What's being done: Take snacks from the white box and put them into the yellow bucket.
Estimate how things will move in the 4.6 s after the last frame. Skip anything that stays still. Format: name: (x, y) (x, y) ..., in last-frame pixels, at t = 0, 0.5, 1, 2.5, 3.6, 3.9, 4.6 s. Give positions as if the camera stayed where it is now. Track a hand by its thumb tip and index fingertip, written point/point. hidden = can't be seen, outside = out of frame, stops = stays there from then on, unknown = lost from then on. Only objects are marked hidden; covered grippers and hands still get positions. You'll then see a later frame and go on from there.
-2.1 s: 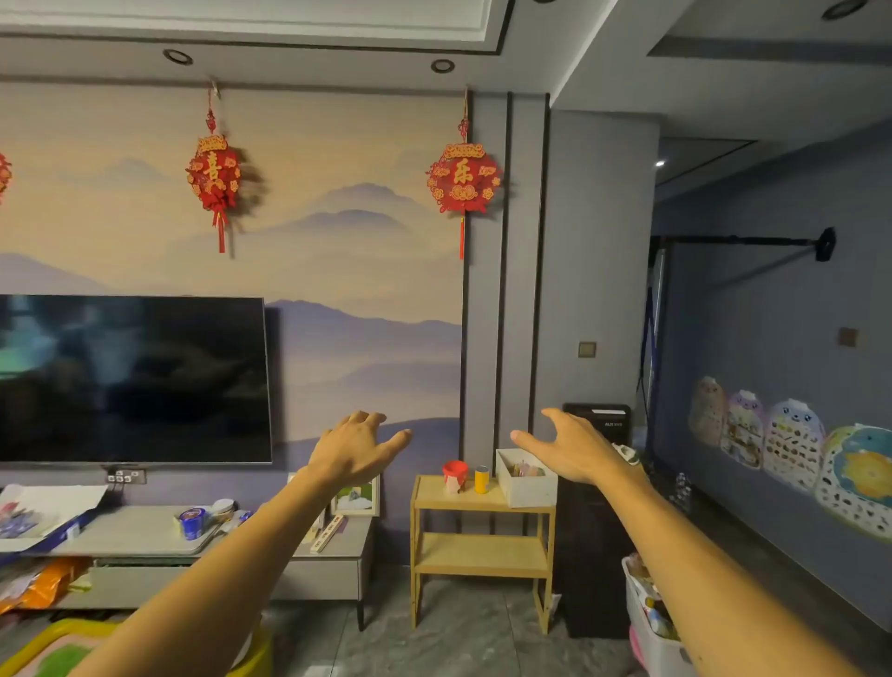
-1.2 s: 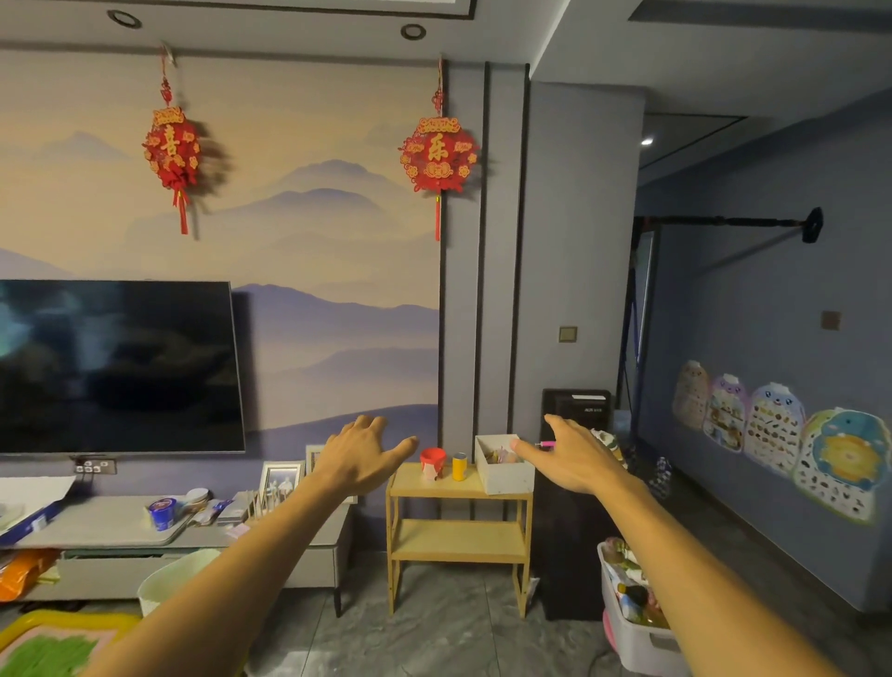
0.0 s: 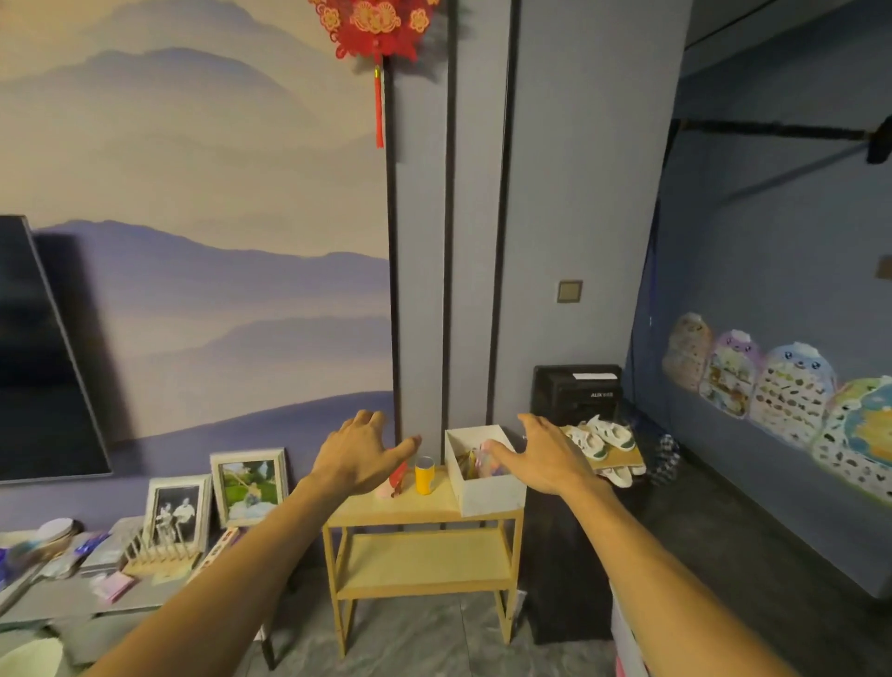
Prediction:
yellow snack packets: (467, 463) (467, 463) (467, 463) (469, 442) (307, 406) (206, 438) outside
pink snack packet: hidden hidden hidden (482, 449) (334, 387) (245, 406) (33, 495)
left hand: (422, 434)/(388, 414) (458, 390)/(431, 387) (465, 398)/(446, 401) (475, 442)/(462, 432) (316, 409)/(288, 389) (218, 438)/(180, 420) outside
right hand: (491, 439)/(521, 408) (495, 405)/(512, 395) (480, 403)/(497, 408) (487, 437)/(486, 433) (345, 384)/(345, 380) (253, 399)/(253, 396) (43, 485)/(46, 478)

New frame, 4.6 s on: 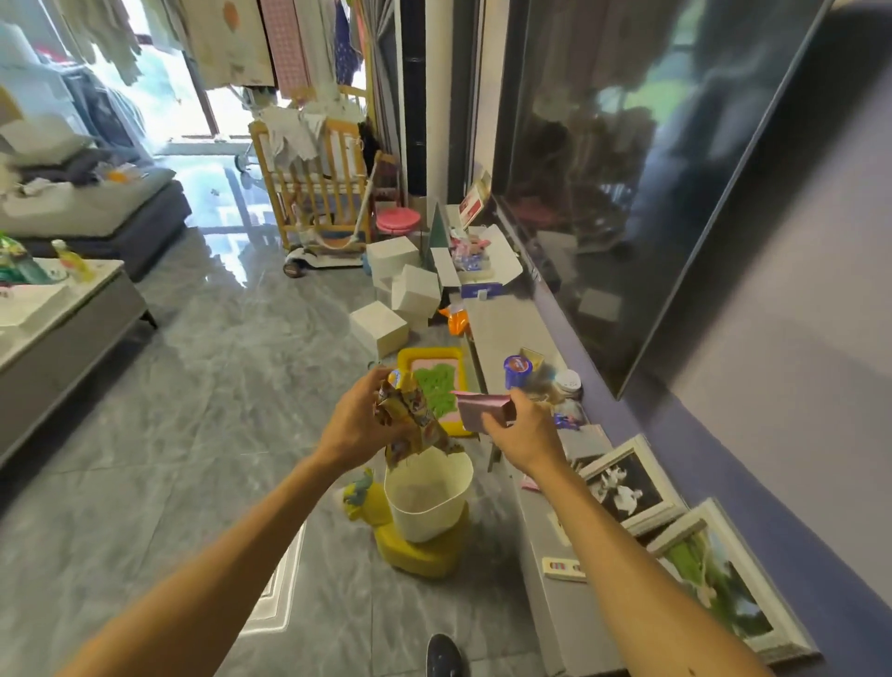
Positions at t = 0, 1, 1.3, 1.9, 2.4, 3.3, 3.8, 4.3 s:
yellow snack packets: (404, 417) (407, 489) (411, 491) (417, 499) stops
pink snack packet: (482, 409) (434, 467) (431, 478) (431, 495) (431, 495) hidden hidden hidden
left hand: (414, 429)/(398, 376) (409, 471)/(406, 448) (412, 468)/(407, 448) (422, 349)/(403, 324) (448, 278)/(439, 250) unknown
right hand: (483, 415)/(496, 407) (431, 464)/(441, 470) (428, 473)/(438, 475) (450, 355)/(485, 350) (492, 298)/(552, 290) unknown

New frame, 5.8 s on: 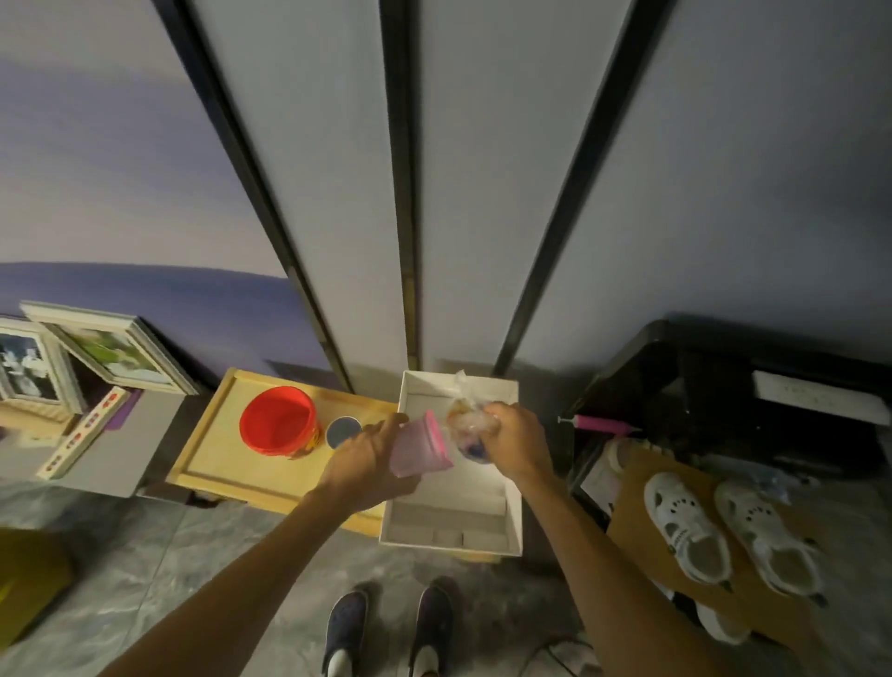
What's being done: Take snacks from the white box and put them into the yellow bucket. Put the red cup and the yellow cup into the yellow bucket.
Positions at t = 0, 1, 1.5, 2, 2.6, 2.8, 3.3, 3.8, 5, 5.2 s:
pink snack packet: (420, 447) outside outside outside outside outside outside outside hidden hidden
clear bag of colorful snacks: (471, 426) outside outside outside outside outside outside outside hidden hidden
left hand: (420, 474)/(406, 420) outside outside outside outside outside outside outside outside outside
right hand: (476, 419)/(481, 417) outside outside outside outside outside outside outside outside outside/(126, 344)

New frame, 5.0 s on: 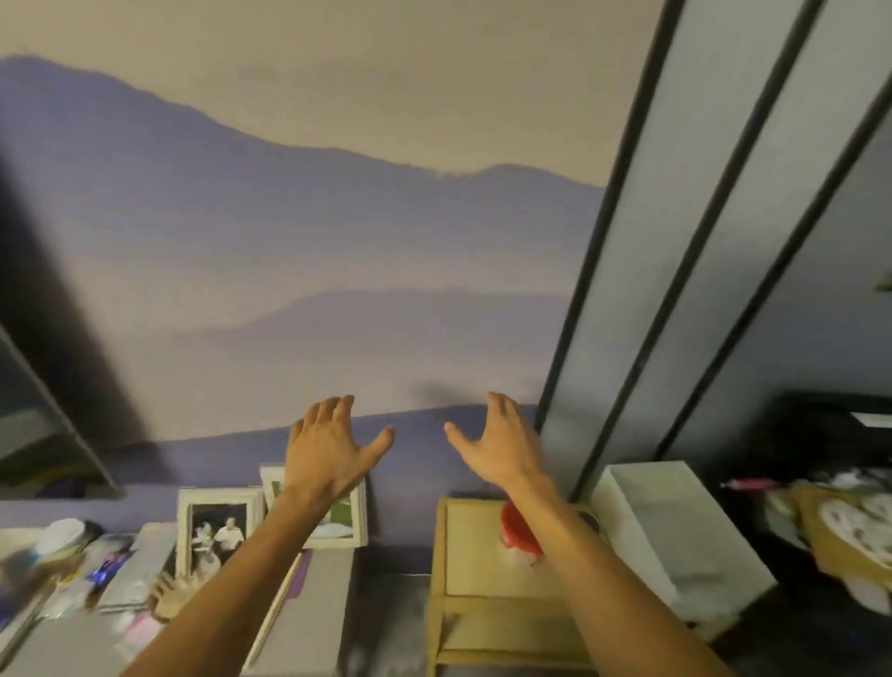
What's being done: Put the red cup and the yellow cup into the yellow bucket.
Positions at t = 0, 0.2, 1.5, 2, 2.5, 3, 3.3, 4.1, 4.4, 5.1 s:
red cup: (520, 532) (520, 532) (535, 518) (531, 478) (452, 441) (140, 611) outside outside outside outside
yellow cup: hidden (577, 542) (578, 539) (583, 497) (516, 436) (303, 515) (109, 625) outside outside outside
left hand: (395, 421)/(349, 396) (472, 444)/(429, 418) (570, 545)/(507, 496) (565, 501)/(504, 456) (492, 457)/(417, 417) (219, 604)/(84, 587) outside outside outside outside
right hand: (448, 420)/(495, 391) (526, 452)/(575, 431) (569, 540)/(590, 517) (572, 498)/(590, 481) (505, 445)/(522, 422) (285, 543)/(309, 483) outside/(118, 585) outside outside outside

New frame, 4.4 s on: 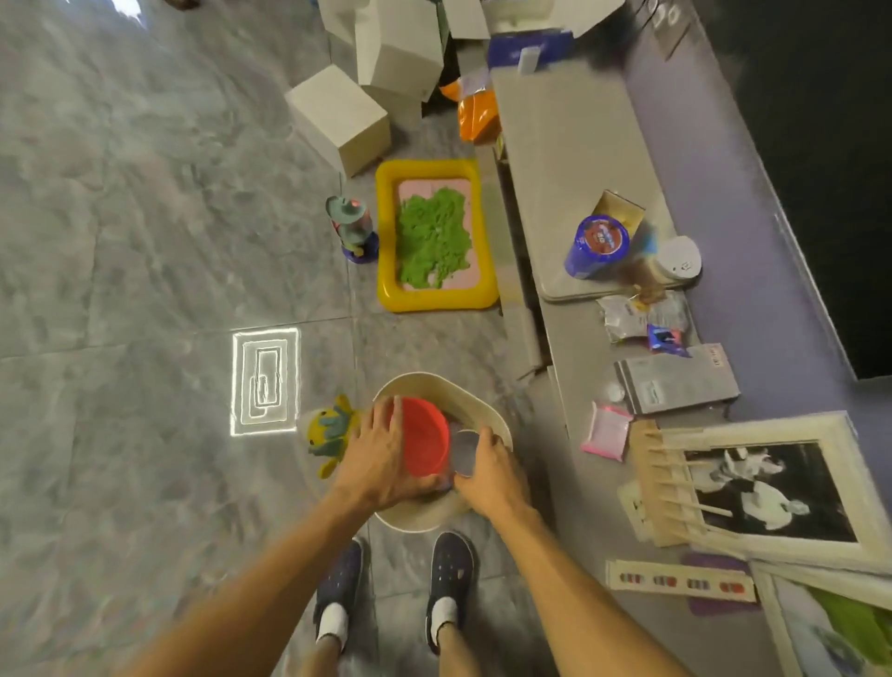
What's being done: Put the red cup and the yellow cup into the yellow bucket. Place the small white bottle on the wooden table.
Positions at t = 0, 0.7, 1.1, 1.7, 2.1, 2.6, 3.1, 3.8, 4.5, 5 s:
red cup: (418, 438) (402, 468) (402, 468) hidden hidden hidden hidden hidden hidden hidden
left hand: (458, 476)/(398, 390) (454, 413)/(395, 290) unknown
right hand: (448, 473)/(481, 433) (501, 424)/(609, 361) unknown

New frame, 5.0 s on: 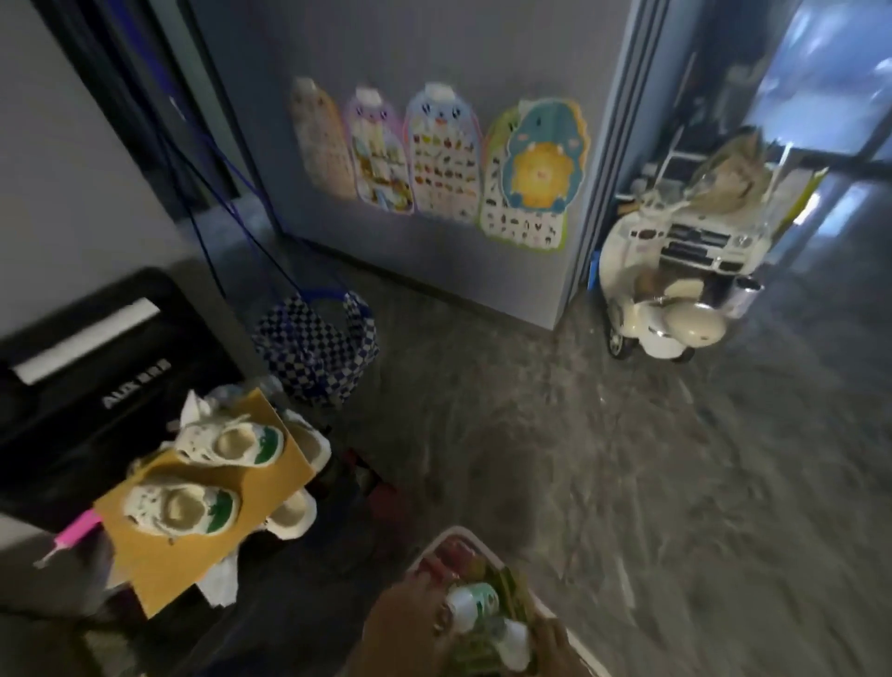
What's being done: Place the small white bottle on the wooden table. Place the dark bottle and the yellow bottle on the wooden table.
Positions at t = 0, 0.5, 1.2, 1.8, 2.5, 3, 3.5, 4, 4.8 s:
small white bottle: (468, 606) (254, 595) hidden outside outside outside outside outside hidden
small white bottle: (451, 636) (387, 534) outside outside outside outside outside outside hidden
left hand: (455, 623)/(452, 593) (228, 584)/(226, 534) unknown

